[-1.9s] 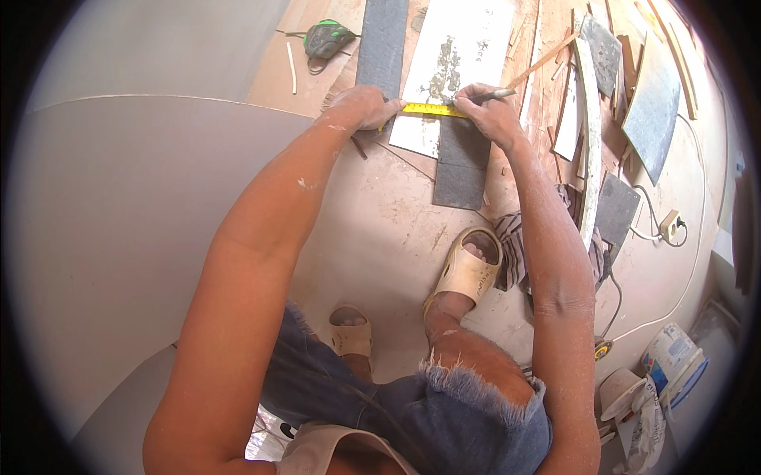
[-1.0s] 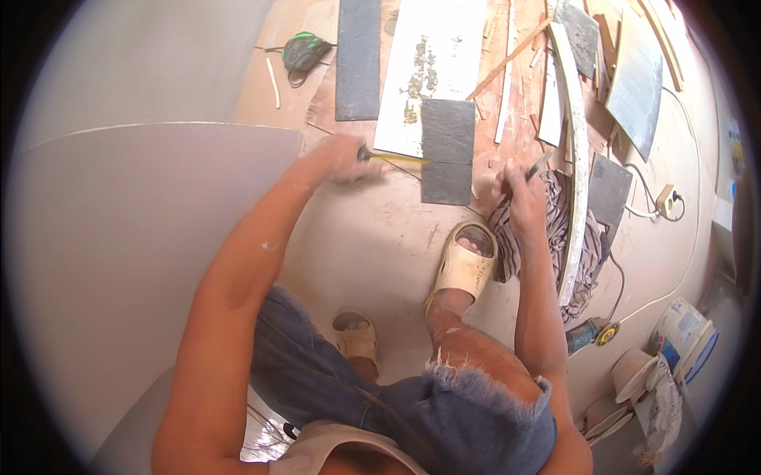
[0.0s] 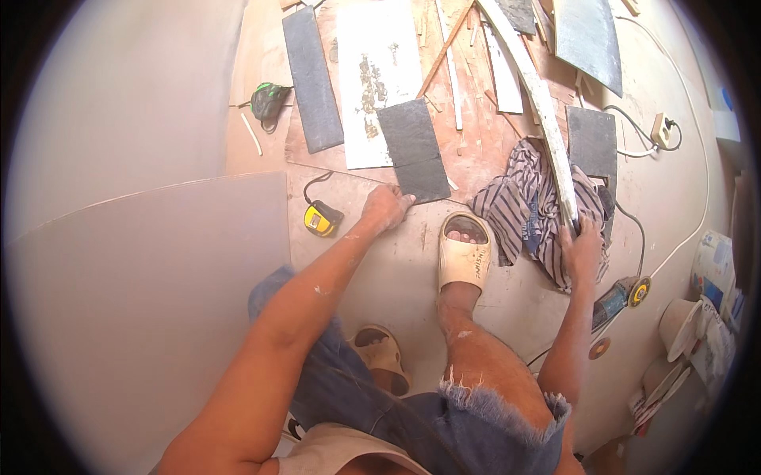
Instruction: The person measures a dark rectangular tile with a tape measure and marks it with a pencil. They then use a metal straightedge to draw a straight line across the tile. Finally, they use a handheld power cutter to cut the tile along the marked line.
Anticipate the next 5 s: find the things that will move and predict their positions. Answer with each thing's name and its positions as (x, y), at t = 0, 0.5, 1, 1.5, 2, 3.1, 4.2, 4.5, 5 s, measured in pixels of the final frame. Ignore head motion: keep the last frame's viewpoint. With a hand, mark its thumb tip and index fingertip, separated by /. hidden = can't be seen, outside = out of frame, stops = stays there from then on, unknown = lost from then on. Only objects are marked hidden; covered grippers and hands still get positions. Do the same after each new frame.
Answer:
marking pencil: (573, 228) (439, 204) (400, 210) (401, 210) (404, 208) (415, 188) (410, 131) (419, 165) (493, 179)
long metal straightedge: (537, 101) (411, 92) (374, 121) (377, 127) (378, 128) (387, 148) (389, 148) (389, 149) (378, 156)
dark rectangular tile: (414, 151) (414, 132) stops
left hand: (411, 198)/(397, 207) (384, 161)/(383, 168) (376, 134)/(373, 135) (381, 135)/(375, 131) (383, 136)/(374, 133) (388, 135)/(377, 134) (391, 136)/(378, 136) (391, 135)/(377, 135) (374, 145)/(367, 143)
right hand: (562, 229)/(578, 218) (429, 204)/(446, 199) (394, 214)/(414, 202) (394, 215)/(415, 203) (391, 215)/(416, 204) (399, 203)/(422, 193) (396, 127)/(398, 119) (405, 161)/(407, 155) (487, 182)/(490, 177)

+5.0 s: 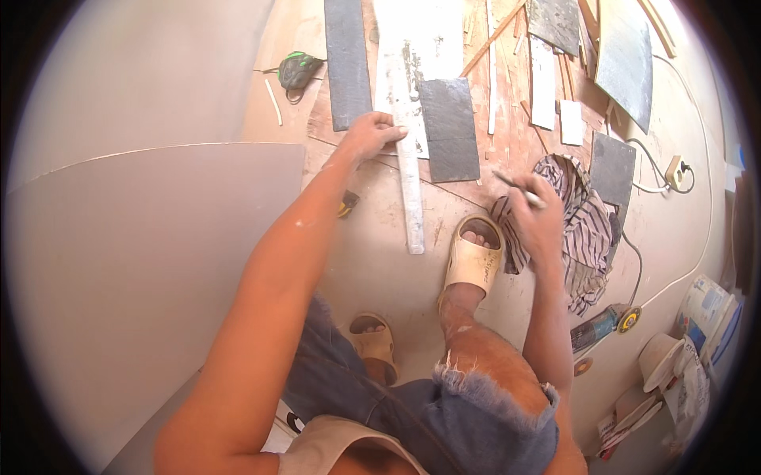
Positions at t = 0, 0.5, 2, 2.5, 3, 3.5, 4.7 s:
marking pencil: (518, 189) (527, 288) (527, 288) (527, 288) (527, 288) hidden hidden
long metal straightedge: (408, 145) (355, 154) (359, 147) stops
dark rectangular tile: (449, 129) (449, 129) (484, 157) (469, 88) (453, 84) (451, 85) (460, 87)
teal handheld power cutter: (602, 325) (602, 325) (606, 324) (648, 325) (664, 229) (539, 143) (549, 90)
left hand: (405, 133)/(397, 129) (353, 168)/(342, 163) (506, 139)/(520, 128) (430, 58)/(421, 61) (413, 86)/(394, 82) (482, 232)/(482, 181) (416, 111)/(418, 63)
right hand: (515, 191)/(518, 187) (555, 301)/(558, 307) (584, 322)/(587, 328) (620, 326)/(615, 314) (594, 220)/(595, 203) (483, 153)/(498, 139) (503, 119)/(527, 116)

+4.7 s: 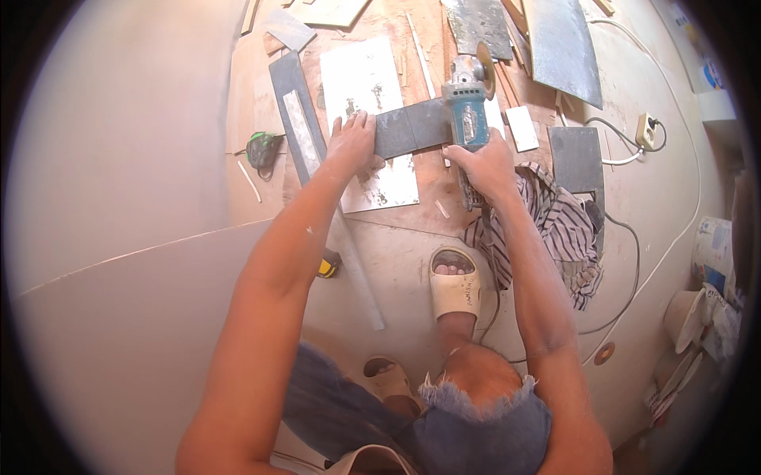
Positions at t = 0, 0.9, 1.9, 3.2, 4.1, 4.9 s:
dark rectangular tile: (411, 128) (409, 123) (429, 120) stops
teal handheld power cutter: (468, 120) (435, 134) (407, 129) (408, 128) (415, 150) (421, 164)
right hand: (452, 151)/(477, 138) (425, 167)/(454, 146) (397, 162)/(425, 147) (399, 161)/(427, 146) (412, 185)/(434, 169) (417, 199)/(440, 182)

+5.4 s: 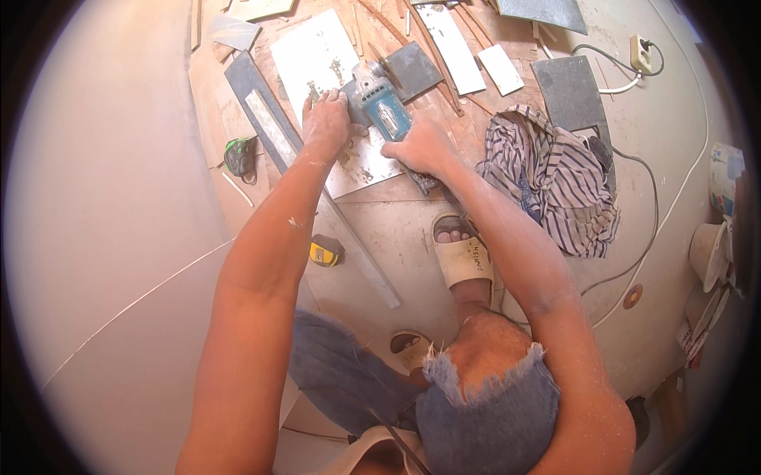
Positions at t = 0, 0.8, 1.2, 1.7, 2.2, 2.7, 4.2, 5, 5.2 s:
dark rectangular tile: (395, 81) (396, 80) (395, 80) (394, 82) (394, 83) (393, 82) (353, 102) (350, 106) (347, 105)
teal handheld power cutter: (385, 112) (382, 108) (389, 117) (394, 124) (397, 126) (398, 130) (381, 103) (358, 95) (358, 96)
left hand: (361, 133)/(341, 99) (362, 132)/(343, 101) (364, 132)/(343, 101) (363, 132)/(343, 99) (363, 134)/(342, 100) (363, 132)/(342, 101) (364, 132)/(334, 91) (348, 121)/(339, 103) (347, 121)/(338, 101)
right hand: (388, 151)/(408, 133) (382, 145)/(400, 131) (392, 154)/(413, 134) (393, 157)/(414, 141) (397, 163)/(420, 141) (400, 166)/(423, 143) (381, 138)/(404, 114) (362, 131)/(384, 107) (363, 132)/(386, 109)

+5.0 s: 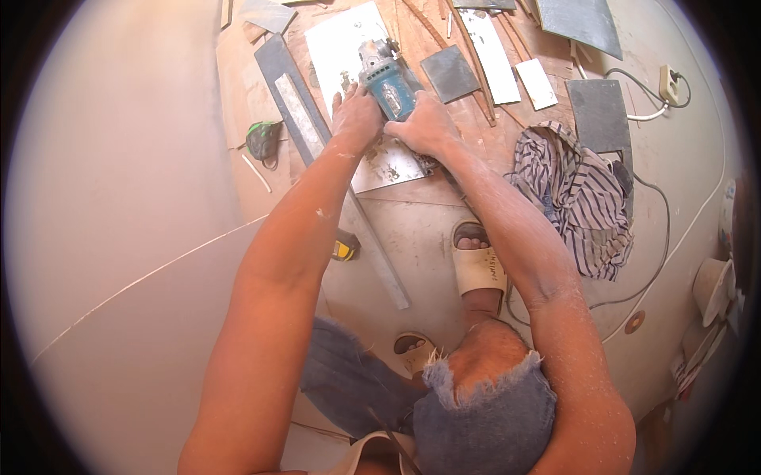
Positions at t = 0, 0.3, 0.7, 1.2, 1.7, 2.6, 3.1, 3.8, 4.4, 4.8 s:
dark rectangular tile: (380, 101) (378, 100) hidden hidden hidden (389, 99) (387, 84) (391, 84) (390, 84) (384, 105)
teal handheld power cutter: (391, 91) (391, 92) (394, 93) (392, 89) (397, 97) (405, 113) (413, 126) (420, 140) (424, 142) (401, 104)
left hand: (377, 117)/(369, 97) (376, 116)/(369, 95) (377, 116)/(369, 90) (380, 116)/(371, 92) (385, 125)/(369, 89) (386, 126)/(373, 85) (381, 127)/(367, 83) (380, 126)/(366, 82) (383, 125)/(369, 82) (385, 130)/(369, 85)
right hand: (392, 128)/(416, 106) (393, 129)/(417, 109) (394, 128)/(419, 108) (391, 125)/(416, 104) (395, 134)/(420, 114) (406, 152)/(429, 131) (414, 163)/(435, 141) (423, 177)/(443, 156) (425, 178)/(444, 159) (402, 140)/(423, 120)

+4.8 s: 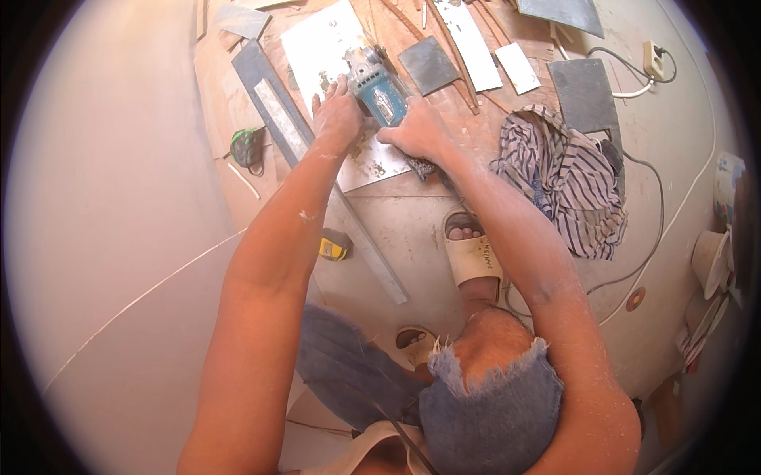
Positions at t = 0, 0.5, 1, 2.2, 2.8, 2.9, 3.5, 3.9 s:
dark rectangular tile: (365, 102) hidden hidden (367, 81) hidden hidden hidden (378, 88)
teal handheld power cutter: (382, 100) (377, 91) (388, 106) (400, 128) (404, 132) (405, 132) (406, 134) (443, 126)
right hand: (385, 135)/(405, 114) (377, 128)/(398, 111) (390, 145)/(408, 124) (403, 164)/(425, 142) (405, 168)/(427, 147) (405, 168)/(427, 147) (408, 170)/(427, 148) (437, 161)/(456, 132)

